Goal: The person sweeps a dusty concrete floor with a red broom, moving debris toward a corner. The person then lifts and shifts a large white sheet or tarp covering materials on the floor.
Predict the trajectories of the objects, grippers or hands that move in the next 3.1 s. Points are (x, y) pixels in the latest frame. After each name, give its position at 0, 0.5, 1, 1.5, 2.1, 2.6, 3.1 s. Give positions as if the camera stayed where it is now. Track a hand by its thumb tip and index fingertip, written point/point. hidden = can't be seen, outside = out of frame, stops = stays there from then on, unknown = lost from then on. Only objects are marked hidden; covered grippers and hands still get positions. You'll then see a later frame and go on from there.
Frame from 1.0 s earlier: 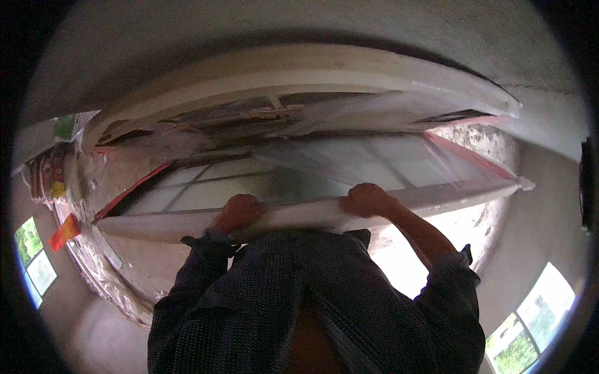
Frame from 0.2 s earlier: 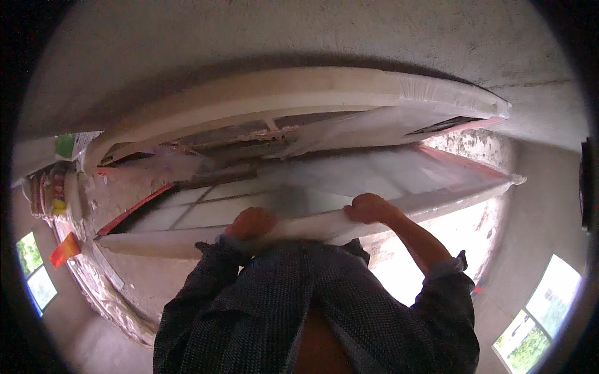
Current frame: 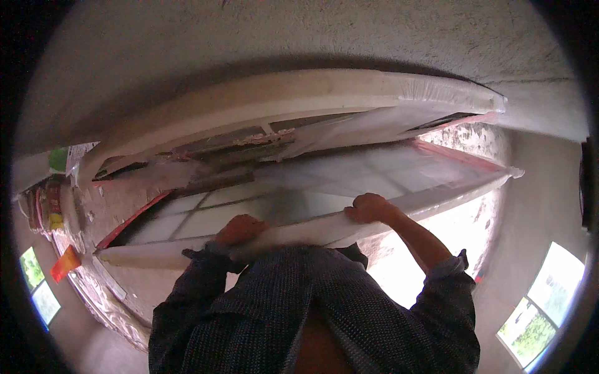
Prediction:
plastic-wrapped glass window panel: (299, 200) (312, 196) (336, 200) (380, 206) (426, 213) (456, 231) (485, 227)
left hand: (259, 233)/(262, 227) (195, 238)/(199, 234) (201, 245)/(203, 243) (233, 267)/(233, 263) (297, 252)/(296, 248) (369, 249)/(366, 245) (429, 235)/(427, 233)
right hand: (349, 211)/(356, 212) (320, 216)/(330, 215) (342, 227)/(348, 223) (385, 243)/(383, 237) (419, 246)/(416, 243) (450, 255)/(446, 249) (486, 246)/(482, 242)

